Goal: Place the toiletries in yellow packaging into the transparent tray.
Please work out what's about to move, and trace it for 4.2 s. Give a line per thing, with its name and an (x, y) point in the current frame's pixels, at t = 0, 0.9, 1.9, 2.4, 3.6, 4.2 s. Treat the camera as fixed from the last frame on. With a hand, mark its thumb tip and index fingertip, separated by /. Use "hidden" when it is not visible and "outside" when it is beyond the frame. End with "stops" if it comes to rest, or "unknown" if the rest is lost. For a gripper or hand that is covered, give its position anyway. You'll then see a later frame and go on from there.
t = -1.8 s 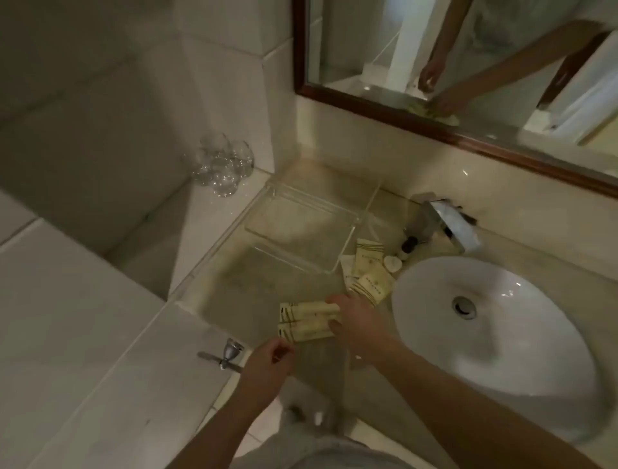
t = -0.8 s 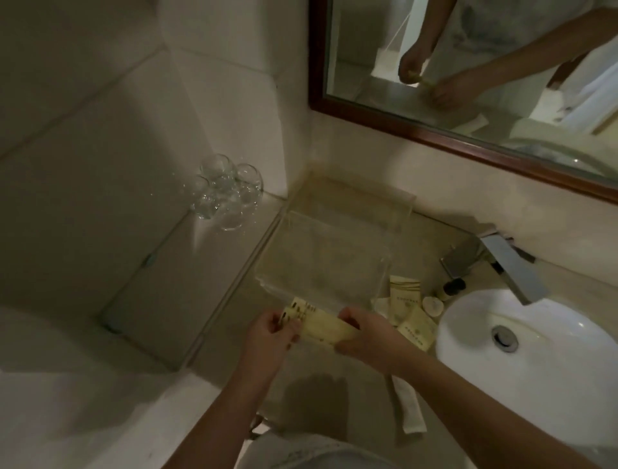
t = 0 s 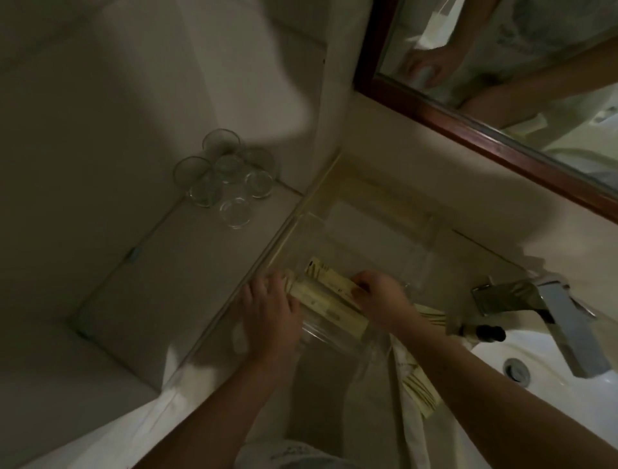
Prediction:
long yellow toiletry box: (326, 307) (304, 299) (319, 305) stops
long yellow toiletry box: (339, 284) (313, 273) (330, 287) stops
square yellow sachet: (431, 322) (431, 322) (431, 322) (436, 327) (435, 338) (432, 335)
square yellow sachet: (424, 388) (424, 388) (424, 388) (436, 378) (435, 382) (456, 385)
left hand: (291, 304)/(281, 283) (317, 338)/(304, 322) (436, 349)/(440, 341) (432, 329)/(441, 308) (427, 315)/(432, 317) (426, 316)/(430, 321)
right hand: (356, 289)/(349, 286) (328, 288)/(320, 269) (452, 395)/(465, 379) (431, 393)/(466, 369) (453, 375)/(457, 378) (478, 375)/(472, 376)

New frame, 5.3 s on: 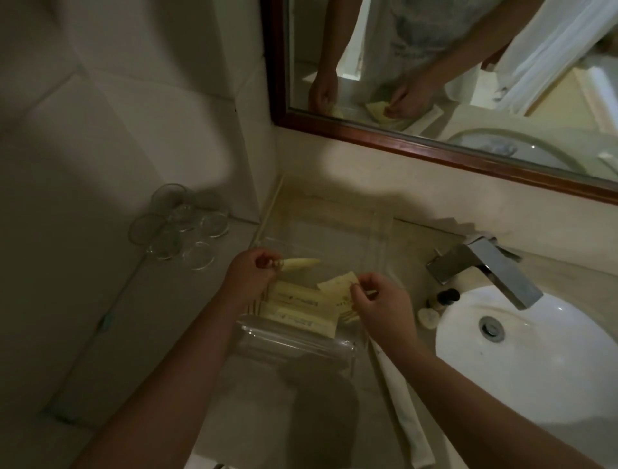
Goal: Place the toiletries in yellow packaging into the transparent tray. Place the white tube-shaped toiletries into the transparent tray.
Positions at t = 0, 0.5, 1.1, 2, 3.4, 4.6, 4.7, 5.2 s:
square yellow sachet: (341, 294) (339, 294) (326, 304) (337, 284) stops
small round white soap: (428, 317) (428, 317) (428, 317) (428, 317) hidden (416, 325) (415, 323) (384, 314)
left hand: (276, 272)/(280, 261) (270, 258)/(270, 253) (267, 263)/(272, 261) (295, 302)/(301, 274) (326, 317)/(329, 286) (359, 383)/(364, 359) (357, 380)/(361, 358) (397, 413)/(396, 402)
right hand: (354, 284)/(351, 286) (349, 274)/(348, 275) (342, 305)/(335, 304) (338, 306)/(334, 308) (402, 328)/(403, 311) (422, 333)/(420, 321) (417, 333)/(416, 317) (383, 325)/(383, 302)

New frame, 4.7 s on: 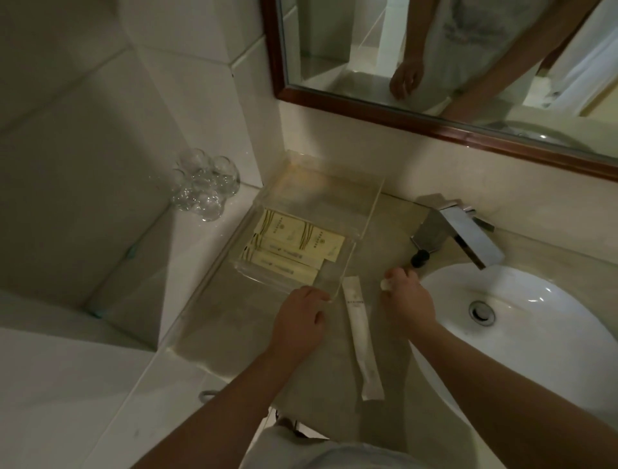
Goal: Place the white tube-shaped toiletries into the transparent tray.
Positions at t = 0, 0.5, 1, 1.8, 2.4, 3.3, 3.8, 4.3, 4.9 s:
long white packet: (362, 338) (355, 343) (318, 333) (284, 234) (296, 234) (304, 227) stops
small round white soap: (388, 284) (353, 265) (326, 266) (324, 276) hidden hidden (323, 283) stops
small bottle with black cap: (417, 261) (417, 261) (417, 261) (417, 261) (417, 261) (417, 261) (416, 261) (405, 253) (280, 243)
left hand: (318, 313)/(326, 298) (354, 351)/(356, 345) (321, 340)/(328, 332) (300, 238)/(300, 233) (285, 242)/(290, 229) (287, 234)/(280, 230) (295, 257)/(293, 247) (284, 270)/(278, 251) (257, 279)/(256, 256)
right hand: (387, 291)/(389, 278) (349, 272)/(351, 253) (325, 273)/(321, 254) (321, 283)/(320, 278) (317, 268)/(312, 252) (308, 266)/(320, 231) (390, 265)/(408, 260) (391, 252)/(400, 247) (274, 248)/(279, 236)

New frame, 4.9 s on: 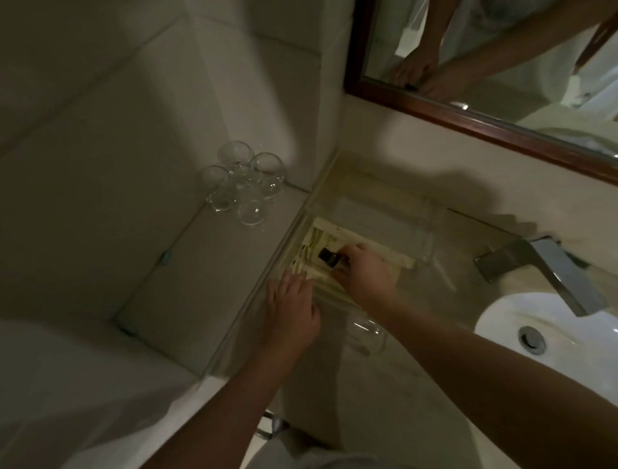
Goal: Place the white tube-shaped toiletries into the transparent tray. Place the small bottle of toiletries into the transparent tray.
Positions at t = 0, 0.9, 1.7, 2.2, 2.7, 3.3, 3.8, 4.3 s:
small bottle with black cap: (335, 259) (314, 264) stops
long white packet: hidden hidden outside outside outside outside outside (471, 392)
small round white soap: hidden hidden outside outside outside outside outside (416, 444)
left hand: (314, 302)/(311, 274) (318, 307)/(309, 276) outside outside outside outside outside (437, 460)/(413, 430)
right hand: (335, 268)/(338, 254) (356, 297)/(369, 273) outside outside outside outside outside (509, 436)/(511, 433)

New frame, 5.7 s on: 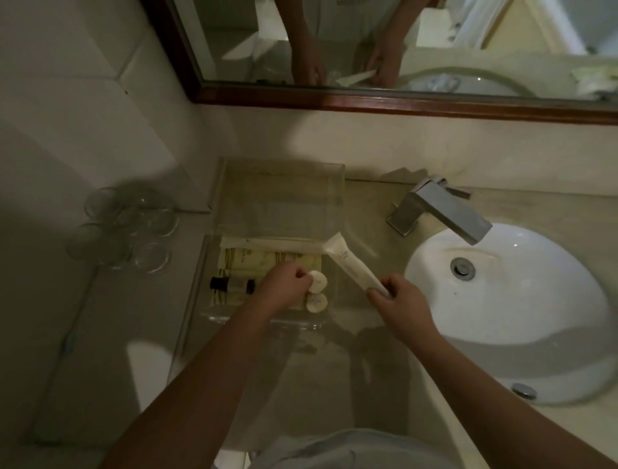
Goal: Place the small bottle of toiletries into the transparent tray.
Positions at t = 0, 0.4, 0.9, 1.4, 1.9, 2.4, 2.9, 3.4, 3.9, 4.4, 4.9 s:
long white packet: (359, 270) (353, 272) (296, 267) (268, 261) (265, 257) (269, 258) (267, 249) (256, 253) (264, 260) (272, 254) (273, 256)
left hand: (309, 276)/(305, 285) (313, 274)/(311, 288) (247, 257)/(257, 258) (219, 251)/(218, 249) (216, 246)/(216, 247) (221, 245)/(220, 247) (237, 239)/(229, 218) (240, 236)/(235, 232) (240, 246)/(234, 251) (232, 249)/(222, 261) (218, 250)/(214, 260)
right hand: (368, 288)/(373, 287) (364, 291)/(369, 289) (315, 281)/(318, 277) (304, 265)/(309, 256) (307, 259)/(310, 252) (315, 266)/(318, 259) (292, 229)/(297, 209) (288, 270)/(293, 266) (312, 262)/(315, 256) (320, 249)/(329, 242) (320, 254)/(329, 246)

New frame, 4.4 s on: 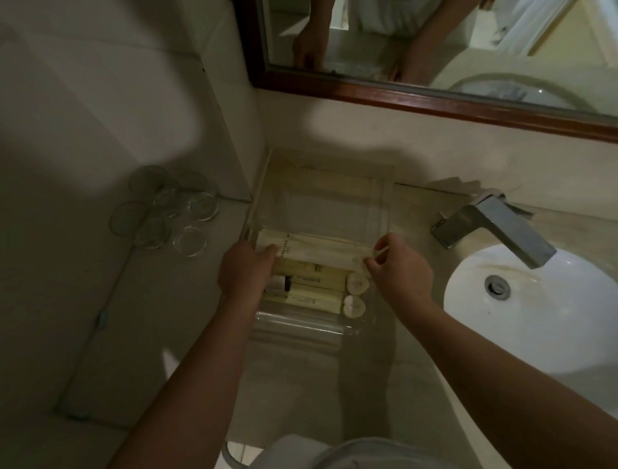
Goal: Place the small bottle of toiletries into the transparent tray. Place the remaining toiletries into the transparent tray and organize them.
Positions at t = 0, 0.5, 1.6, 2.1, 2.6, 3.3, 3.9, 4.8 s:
small bottle with black cap: hidden hidden outside outside outside outside outside (357, 370)
square yellow sachet: hidden hidden outside outside outside outside outside (432, 365)
left hand: (274, 242)/(260, 254) (259, 242)/(252, 251) (610, 381)/(605, 370) outside outside outside outside (372, 384)/(364, 362)
right hand: (365, 254)/(375, 247) (364, 258)/(374, 252) outside outside outside outside outside (442, 363)/(440, 366)

